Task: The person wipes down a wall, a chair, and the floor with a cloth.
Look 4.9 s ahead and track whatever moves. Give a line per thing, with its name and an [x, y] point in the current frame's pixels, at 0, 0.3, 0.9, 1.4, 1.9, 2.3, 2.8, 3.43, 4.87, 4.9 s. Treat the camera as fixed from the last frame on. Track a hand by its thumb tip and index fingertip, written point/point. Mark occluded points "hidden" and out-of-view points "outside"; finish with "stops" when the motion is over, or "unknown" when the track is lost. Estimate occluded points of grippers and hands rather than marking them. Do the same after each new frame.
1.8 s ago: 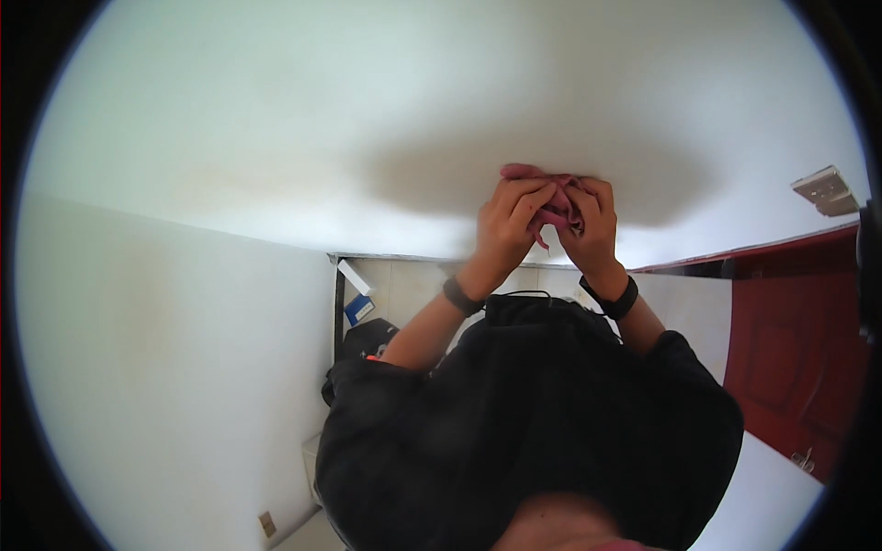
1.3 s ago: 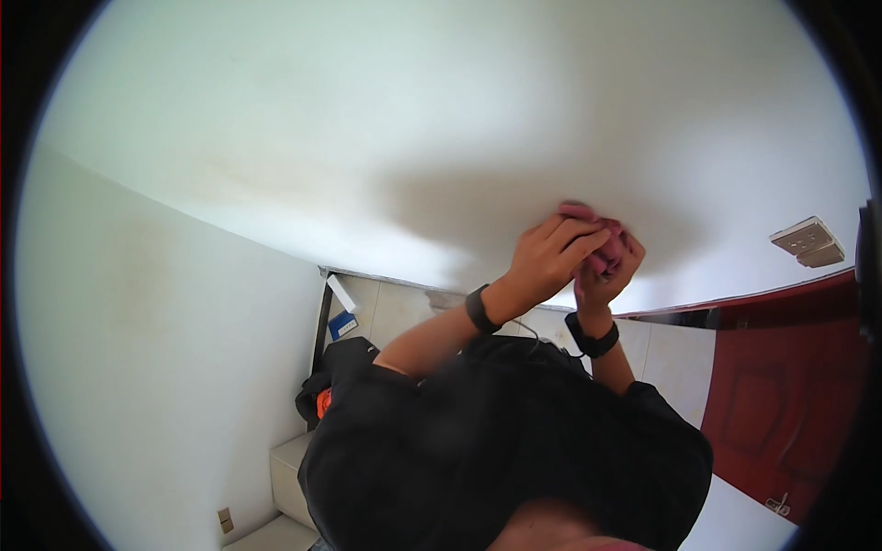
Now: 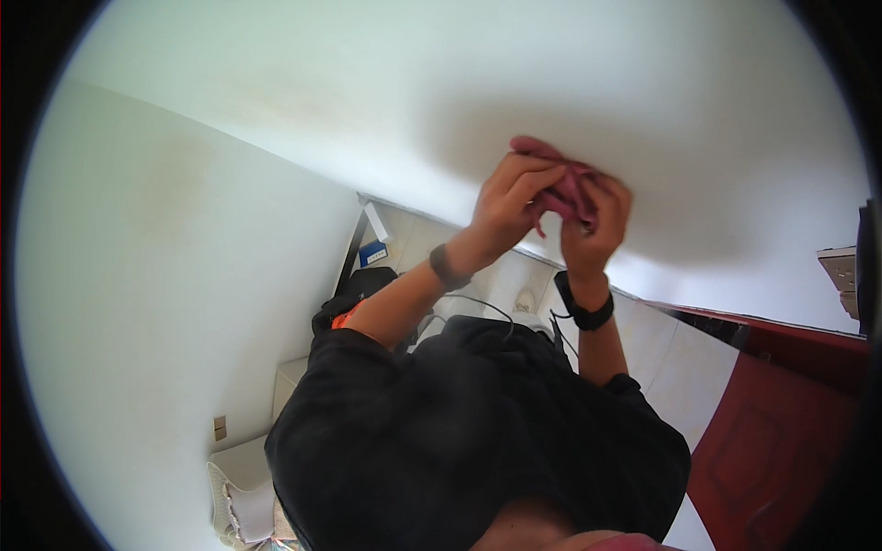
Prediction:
pink cloth: [562, 187] [659, 219] [546, 197] [421, 167] [377, 175] [378, 183] [366, 188] [412, 200] [395, 177] [396, 177]
left hand: [549, 196]/[558, 169] [642, 223]/[663, 204] [535, 210]/[541, 189] [417, 181]/[410, 160] [382, 183]/[374, 170] [379, 189]/[371, 177] [369, 183]/[363, 182] [412, 198]/[407, 192] [402, 173]/[390, 171] [402, 171]/[390, 170]
right hand: [578, 205]/[583, 177] [654, 223]/[673, 214] [556, 210]/[561, 189] [438, 180]/[428, 159] [383, 184]/[371, 168] [389, 189]/[373, 178] [366, 188]/[360, 183] [414, 204]/[410, 197] [406, 187]/[394, 174] [406, 187]/[394, 174]

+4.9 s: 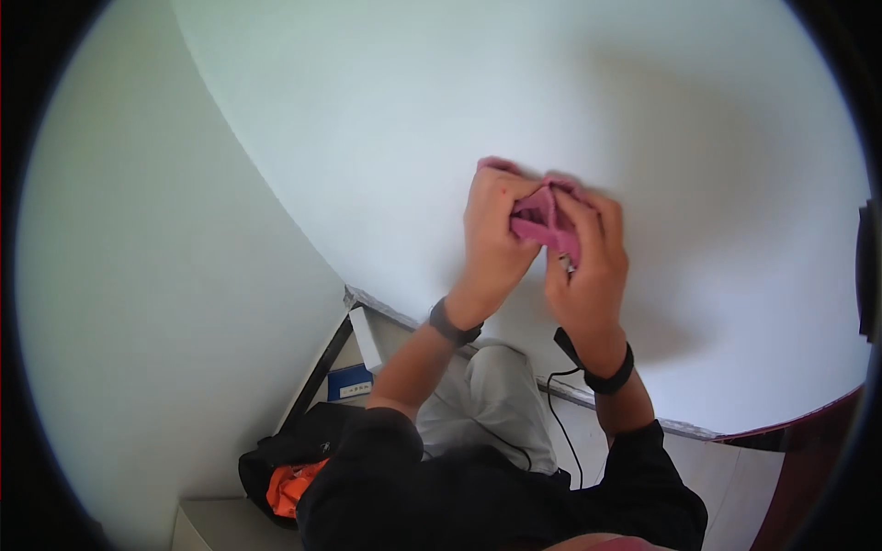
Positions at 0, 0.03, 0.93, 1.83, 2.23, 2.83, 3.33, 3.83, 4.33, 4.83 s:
pink cloth: [543, 215] [555, 212] [503, 240] [490, 265] [452, 263] [574, 266] [616, 317] [583, 299] [614, 316] [572, 288]
left hand: [546, 215]/[540, 195] [556, 208]/[550, 187] [499, 247]/[500, 220] [487, 259]/[480, 247] [459, 258]/[447, 251] [567, 268]/[571, 251] [610, 321]/[616, 307] [574, 303]/[582, 284] [599, 326]/[610, 306] [567, 286]/[572, 271]
right hand: [559, 246]/[558, 201] [570, 242]/[571, 194] [518, 263]/[517, 220] [508, 281]/[495, 249] [465, 281]/[453, 253] [582, 287]/[588, 261] [605, 331]/[622, 319] [574, 307]/[592, 290] [605, 315]/[622, 307] [575, 296]/[586, 278]

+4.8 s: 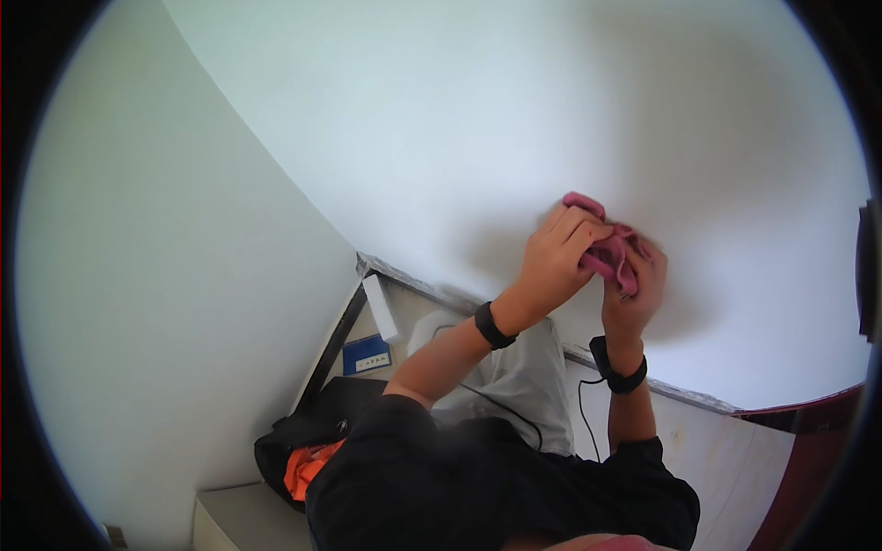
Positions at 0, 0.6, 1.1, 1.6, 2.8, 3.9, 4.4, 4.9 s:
pink cloth: [608, 249] [558, 226] [525, 264] [553, 267] [492, 483] outside outside [239, 526]
left hand: [602, 247]/[609, 229] [553, 224]/[555, 203] [524, 264]/[520, 250] [548, 267]/[540, 254] [506, 503]/[494, 488] outside outside [240, 528]/[239, 529]
right hand: [610, 258]/[623, 237] [570, 239]/[572, 212] [532, 289]/[525, 255] [560, 273]/[556, 252] [505, 507]/[475, 475] outside outside/[266, 550] [238, 525]/[231, 515]

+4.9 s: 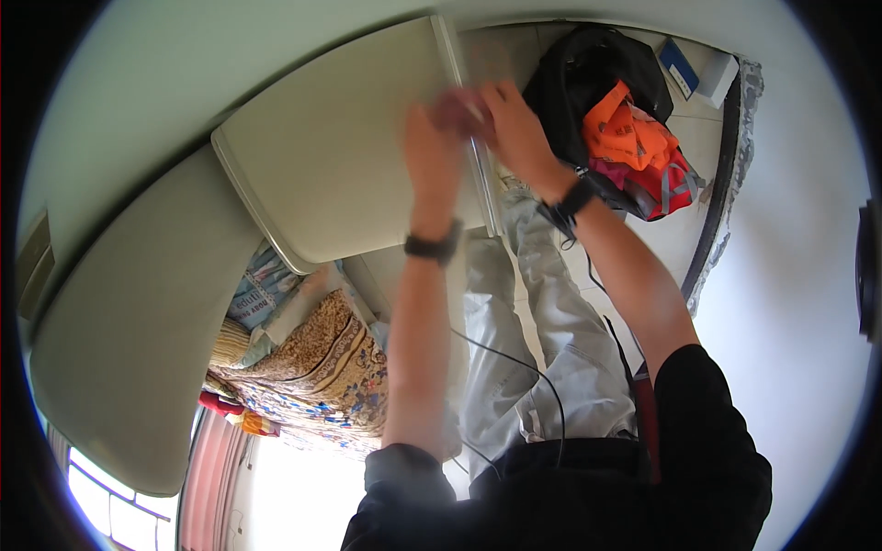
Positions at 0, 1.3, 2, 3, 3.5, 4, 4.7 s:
pink cloth: [463, 113] [490, 167] [406, 226] [379, 235] [449, 175] [443, 128] [437, 216]
left hand: [451, 115]/[440, 113] [474, 172]/[465, 172] [402, 232]/[393, 219] [376, 241]/[371, 231] [446, 177]/[438, 163] [448, 140]/[438, 127] [438, 220]/[428, 211]
right hand: [475, 115]/[475, 92] [499, 173]/[503, 158] [419, 233]/[414, 212] [390, 236]/[383, 223] [459, 179]/[447, 156] [460, 136]/[443, 113] [448, 217]/[436, 202]

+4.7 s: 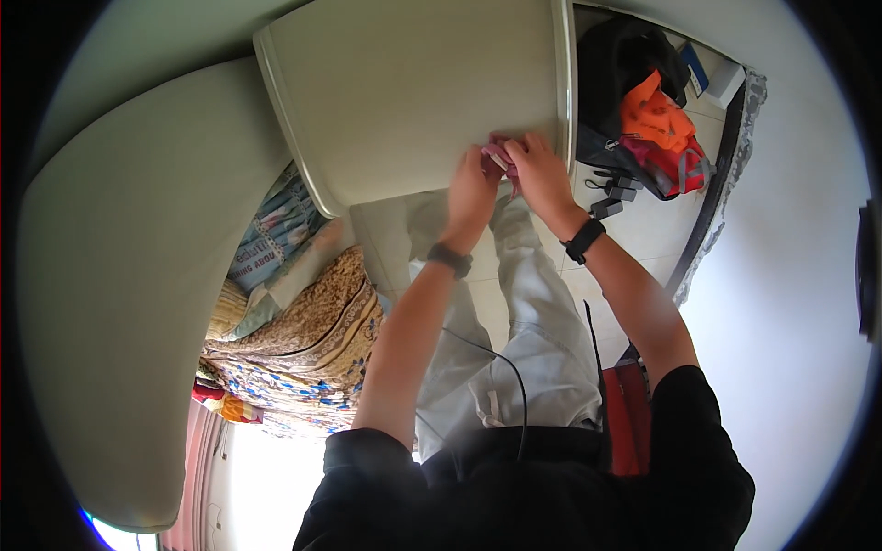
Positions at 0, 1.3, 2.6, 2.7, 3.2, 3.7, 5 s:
pink cloth: [499, 160] [416, 139] [364, 185] [325, 191] [268, 60] [327, 193] [452, 261]
left hand: [495, 165]/[486, 156] [413, 143]/[409, 135] [363, 199]/[360, 194] [325, 202]/[319, 202] [274, 75]/[264, 73] [330, 210]/[326, 204] [452, 264]/[446, 254]
right hand: [513, 161]/[503, 144] [427, 142]/[421, 121] [380, 188]/[366, 172] [339, 192]/[327, 176] [290, 74]/[284, 57] [333, 200]/[333, 194] [457, 265]/[454, 256]

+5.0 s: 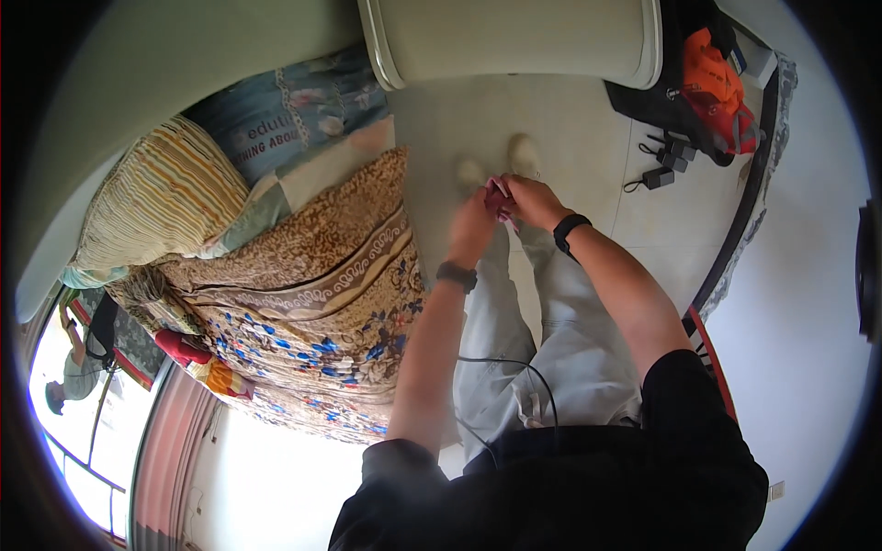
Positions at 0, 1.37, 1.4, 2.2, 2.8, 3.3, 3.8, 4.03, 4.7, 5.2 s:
pink cloth: [498, 201] [481, 134] [481, 130] [483, 136] [438, 141] [475, 142] [452, 141] [459, 129] [463, 138] [439, 162]
left hand: [496, 207]/[490, 196] [493, 139]/[491, 132] [492, 136]/[489, 127] [482, 139]/[480, 130] [437, 144]/[434, 138] [469, 144]/[470, 138] [444, 143]/[446, 138] [451, 132]/[453, 126] [454, 140]/[456, 134] [436, 163]/[434, 156]
right hand: [505, 202]/[502, 191] [492, 140]/[484, 111] [490, 136]/[482, 107] [498, 138]/[489, 127] [445, 140]/[442, 136] [483, 141]/[480, 134] [462, 141]/[455, 135] [468, 131]/[464, 124] [472, 141]/[466, 130] [448, 162]/[443, 157]

